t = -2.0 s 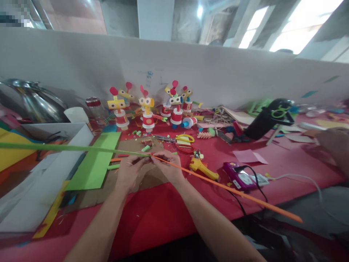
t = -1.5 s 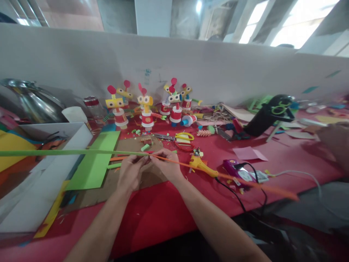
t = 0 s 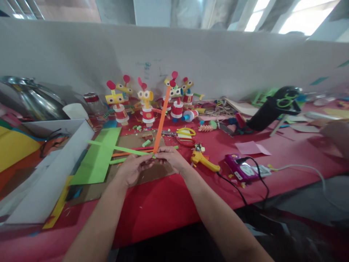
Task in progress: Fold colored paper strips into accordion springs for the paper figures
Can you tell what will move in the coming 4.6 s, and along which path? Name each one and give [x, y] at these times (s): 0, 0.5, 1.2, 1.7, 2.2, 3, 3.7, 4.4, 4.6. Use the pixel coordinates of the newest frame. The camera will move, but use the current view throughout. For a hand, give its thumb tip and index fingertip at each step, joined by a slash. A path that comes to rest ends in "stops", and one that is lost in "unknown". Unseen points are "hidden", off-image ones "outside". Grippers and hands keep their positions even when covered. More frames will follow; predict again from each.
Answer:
green and orange interfolded paper strips: [154, 155] [154, 152] [152, 154] [151, 152] [152, 152] [153, 152] [154, 158] [152, 150] [148, 150]
left hand: [153, 155]/[153, 156] [154, 153]/[152, 155] [152, 154]/[150, 154] [151, 152]/[149, 153] [151, 152]/[150, 150] [155, 154]/[153, 155] [156, 160]/[154, 160] [150, 151]/[150, 149] [148, 151]/[147, 149]
right hand: [155, 155]/[157, 158] [154, 152]/[155, 153] [154, 154]/[154, 152] [152, 155]/[151, 153] [152, 155]/[156, 150] [154, 151]/[156, 154] [154, 158]/[158, 162] [151, 152]/[152, 156] [151, 153]/[151, 152]

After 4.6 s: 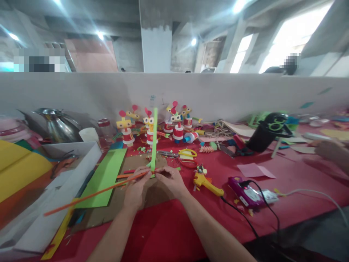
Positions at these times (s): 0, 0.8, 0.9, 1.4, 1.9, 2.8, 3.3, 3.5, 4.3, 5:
green and orange interfolded paper strips: [153, 172] [155, 175] [156, 175] [153, 174] [154, 176] [157, 175] [158, 178] [161, 177] [156, 172] [152, 173]
left hand: [152, 173]/[151, 171] [154, 176]/[153, 175] [154, 175]/[153, 175] [154, 174]/[152, 175] [154, 176]/[151, 173] [156, 174]/[154, 174] [160, 182]/[158, 181] [157, 180]/[158, 179] [154, 173]/[153, 176] [152, 173]/[150, 179]

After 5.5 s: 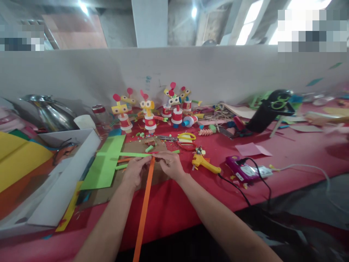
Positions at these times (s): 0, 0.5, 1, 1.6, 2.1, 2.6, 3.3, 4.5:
green and orange interfolded paper strips: [153, 156] [154, 157] [155, 157] [153, 156] [152, 158] [159, 159] [182, 137] [153, 157]
left hand: [153, 157]/[150, 160] [153, 158]/[152, 159] [154, 158]/[153, 162] [152, 158]/[150, 159] [150, 160]/[150, 160] [157, 160]/[157, 161] [123, 155]/[122, 151] [153, 158]/[151, 157]
right hand: [160, 160]/[153, 156] [154, 156]/[158, 162] [155, 156]/[158, 160] [157, 153]/[155, 156] [153, 157]/[152, 155] [159, 158]/[159, 158] [181, 138]/[181, 139] [154, 156]/[155, 156]

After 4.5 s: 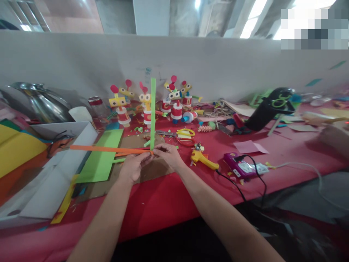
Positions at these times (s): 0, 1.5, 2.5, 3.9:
green and orange interfolded paper strips: [152, 151] [152, 152] [158, 159] [153, 154]
left hand: [151, 152]/[150, 152] [154, 152]/[150, 151] [153, 163]/[154, 163] [151, 154]/[152, 154]
right hand: [153, 151]/[153, 150] [152, 151]/[153, 154] [159, 160]/[159, 160] [153, 154]/[153, 151]

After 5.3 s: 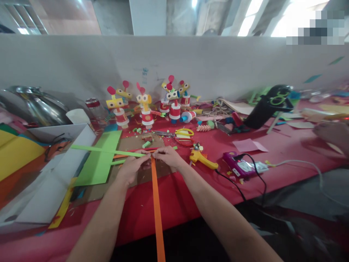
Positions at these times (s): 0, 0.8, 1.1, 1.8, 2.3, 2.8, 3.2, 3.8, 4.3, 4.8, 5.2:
green and orange interfolded paper strips: [152, 156] [150, 148] [150, 150] [151, 152] [151, 152] [147, 150] [149, 150] [150, 150] [149, 152] stops
left hand: [153, 156]/[152, 156] [149, 151]/[149, 144] [148, 150]/[148, 149] [150, 152]/[149, 151] [150, 152]/[149, 151] [145, 152]/[144, 149] [148, 151]/[146, 149] [147, 149]/[145, 144] [149, 152]/[148, 150] stops
right hand: [152, 155]/[153, 159] [152, 149]/[151, 147] [151, 151]/[152, 153] [153, 149]/[152, 151] [152, 151]/[152, 151] [153, 152]/[150, 148] [151, 154]/[151, 151] stops

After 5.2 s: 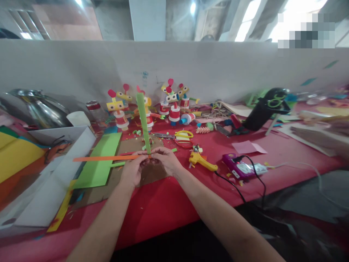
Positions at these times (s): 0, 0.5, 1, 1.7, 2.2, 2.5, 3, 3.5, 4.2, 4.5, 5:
green and orange interfolded paper strips: [149, 155] [149, 155] [151, 155] [151, 156] [154, 148] [148, 150] [149, 151] [149, 153] stops
left hand: [149, 155]/[146, 153] [148, 155]/[147, 153] [150, 155]/[147, 152] [154, 159]/[149, 153] [157, 162]/[155, 150] [146, 151]/[147, 151] [148, 152]/[149, 150] [150, 153]/[149, 151] [149, 153]/[149, 152] [150, 155]/[148, 153] [150, 155]/[149, 155]
right hand: [151, 154]/[152, 153] [153, 153]/[152, 153] [151, 155]/[153, 153] [151, 156]/[151, 155] [157, 147]/[156, 145] [151, 153]/[150, 149] [151, 152]/[151, 151] [152, 153]/[150, 152] [152, 154]/[152, 151] [152, 155]/[153, 151] [153, 154]/[151, 153]

